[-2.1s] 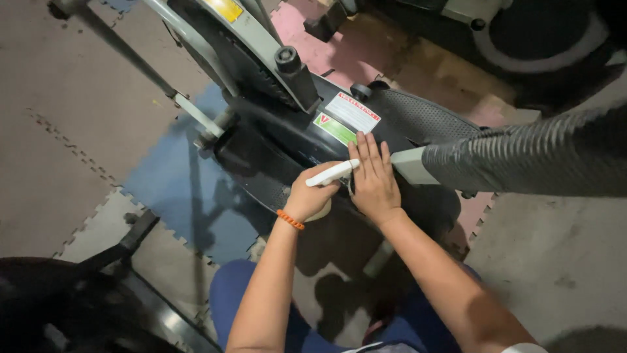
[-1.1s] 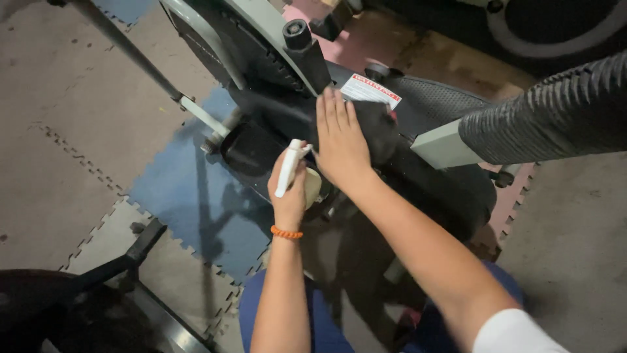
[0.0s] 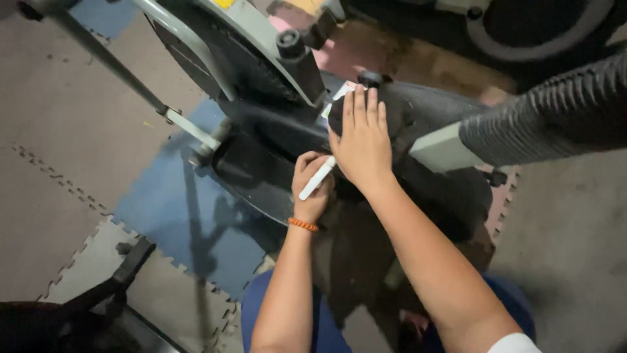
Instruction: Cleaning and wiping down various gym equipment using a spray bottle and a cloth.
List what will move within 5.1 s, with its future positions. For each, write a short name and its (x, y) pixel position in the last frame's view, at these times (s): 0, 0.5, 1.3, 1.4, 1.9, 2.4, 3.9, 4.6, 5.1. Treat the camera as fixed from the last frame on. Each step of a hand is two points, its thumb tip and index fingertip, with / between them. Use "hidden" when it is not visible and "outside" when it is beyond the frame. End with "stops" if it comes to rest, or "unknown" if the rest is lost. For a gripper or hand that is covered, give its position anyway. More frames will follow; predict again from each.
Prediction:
white spray bottle: (317, 181) (384, 204) (404, 210) (404, 211) (401, 211) (369, 215) (286, 189) (347, 200) (365, 205)
black and red cloth: (370, 116) (471, 197) (425, 131) (450, 175) (471, 227) (436, 214) (300, 148) (423, 223) (383, 215)
left hand: (329, 173)/(328, 157) (399, 204)/(383, 155) (411, 211)/(400, 157) (411, 209)/(399, 156) (408, 211)/(393, 157) (384, 205)/(388, 167) (298, 187)/(284, 168) (357, 200)/(366, 177) (375, 203)/(389, 186)
right hand: (330, 131)/(348, 93) (445, 221)/(453, 182) (435, 142)/(427, 123) (447, 159)/(447, 136) (472, 224)/(474, 222) (422, 228)/(411, 212) (305, 164)/(294, 152) (422, 224)/(405, 210) (382, 218)/(379, 215)

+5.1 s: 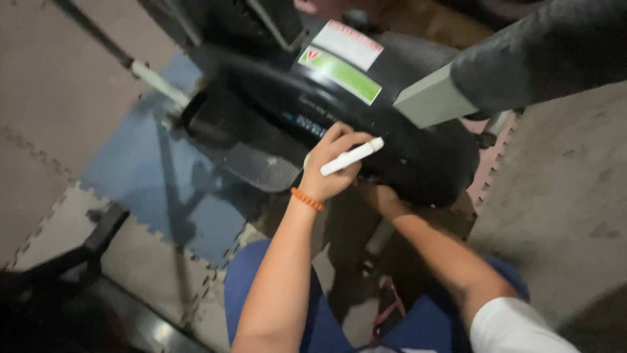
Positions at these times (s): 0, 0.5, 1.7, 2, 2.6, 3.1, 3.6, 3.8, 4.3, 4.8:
white spray bottle: (347, 161) (384, 171) (396, 160) (399, 157) (397, 155) (399, 157) (396, 155) (393, 157) (388, 155) (385, 165)
black and red cloth: (370, 182) (402, 188) hidden hidden (463, 55) (392, 52) hidden hidden hidden (465, 162)
left hand: (357, 160)/(374, 140) (400, 174)/(408, 151) (418, 163)/(420, 144) (419, 161)/(420, 144) (417, 159)/(422, 141) (416, 161)/(420, 145) (416, 159)/(418, 142) (417, 162)/(414, 140) (408, 159)/(410, 141) (407, 166)/(407, 147)
right hand: (370, 186)/(367, 183) (393, 211)/(387, 201) (469, 105)/(463, 90) (461, 101)/(454, 90) (435, 75)/(428, 71) (393, 79)/(390, 70) (421, 76)/(426, 62) (432, 74)/(439, 64) (439, 99)/(446, 103) (462, 167)/(451, 176)

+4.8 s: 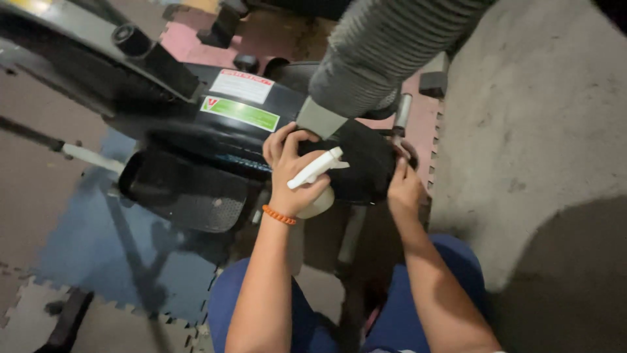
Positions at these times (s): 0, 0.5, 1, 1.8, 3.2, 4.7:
white spray bottle: (315, 179) (316, 185) (302, 190) (277, 188) (159, 191) outside
black and red cloth: (402, 155) (386, 145) (344, 208) (352, 148) (190, 125) (133, 100)
left hand: (335, 175)/(331, 158) (333, 180)/(333, 162) (317, 189)/(321, 173) (291, 179)/(295, 162) (164, 180)/(151, 160) (21, 126)/(5, 79)
right hand: (399, 160)/(395, 170) (385, 156)/(391, 142) (375, 180)/(360, 184) (357, 148)/(355, 136) (205, 146)/(177, 135) (168, 147)/(136, 57)

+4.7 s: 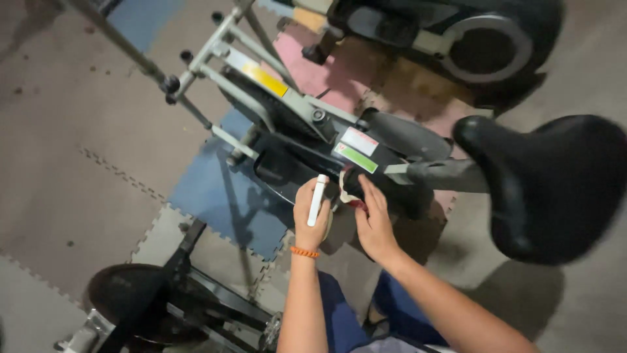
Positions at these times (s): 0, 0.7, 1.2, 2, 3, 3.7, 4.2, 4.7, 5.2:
white spray bottle: (318, 206) (462, 199) (499, 150) (485, 131) (475, 128) (476, 124) (475, 120) (486, 115) (450, 130)
black and red cloth: (353, 188) (566, 147) (491, 140) (484, 116) (495, 104) (482, 103) (498, 86) (465, 106) (466, 101)
left hand: (328, 198)/(323, 180) (485, 203)/(502, 173) (522, 139)/(520, 106) (520, 98)/(504, 76) (485, 104)/(474, 73) (484, 96)/(466, 70) (482, 81)/(458, 70) (500, 76)/(463, 70) (468, 99)/(435, 85)
right hand: (360, 207)/(360, 176) (533, 189)/(554, 155) (498, 162)/(506, 127) (492, 132)/(489, 133) (502, 107)/(489, 133) (494, 99)/(475, 129) (504, 90)/(493, 118) (474, 116)/(445, 110) (474, 112)/(444, 106)

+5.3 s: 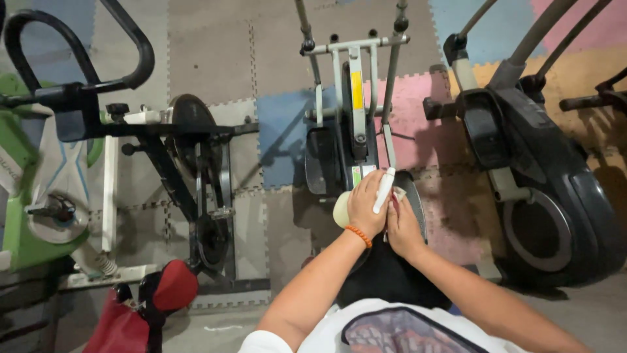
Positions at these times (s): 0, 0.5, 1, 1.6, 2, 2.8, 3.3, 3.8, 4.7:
white spray bottle: (368, 197) (368, 203) (371, 202) (373, 200) (369, 199) (368, 206) (379, 204) (386, 202) (434, 180)
black and red cloth: (396, 197) (396, 198) (397, 199) (400, 200) (398, 201) (397, 211) (422, 213) (406, 198) (425, 161)
left hand: (390, 195)/(384, 174) (391, 193)/(384, 176) (394, 185)/(381, 171) (393, 186)/(383, 171) (393, 188)/(384, 171) (382, 189)/(372, 174) (388, 185)/(380, 173) (395, 182)/(387, 170) (441, 168)/(418, 163)
right hand: (389, 206)/(387, 192) (391, 206)/(383, 193) (399, 211)/(386, 199) (401, 221)/(387, 197) (396, 222)/(380, 212) (409, 218)/(395, 217) (434, 215)/(427, 220) (423, 203)/(400, 195) (432, 170)/(415, 162)

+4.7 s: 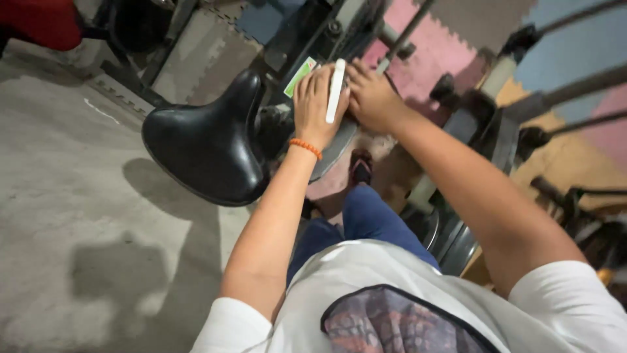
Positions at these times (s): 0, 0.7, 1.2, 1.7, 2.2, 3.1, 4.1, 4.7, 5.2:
white spray bottle: (332, 94) (322, 127) (311, 167) (290, 194) (298, 176) (316, 138) (301, 147) (299, 139) (301, 133)
black and red cloth: (351, 78) (344, 74) (330, 117) (290, 119) (343, 96) (313, 43) (304, 115) (308, 103) (296, 76)
left hand: (348, 88)/(332, 62) (341, 120)/(311, 108) (313, 152)/(296, 149) (290, 175)/(272, 170) (301, 168)/(279, 165) (323, 133)/(306, 124) (305, 145)/(295, 133) (305, 137)/(296, 123) (307, 128)/(298, 115)
right hand: (349, 93)/(341, 72) (358, 80)/(347, 81) (325, 114)/(325, 115) (306, 127)/(298, 119) (341, 92)/(347, 95) (320, 51)/(316, 48) (305, 133)/(298, 127) (318, 108)/(303, 108) (302, 99)/(289, 94)

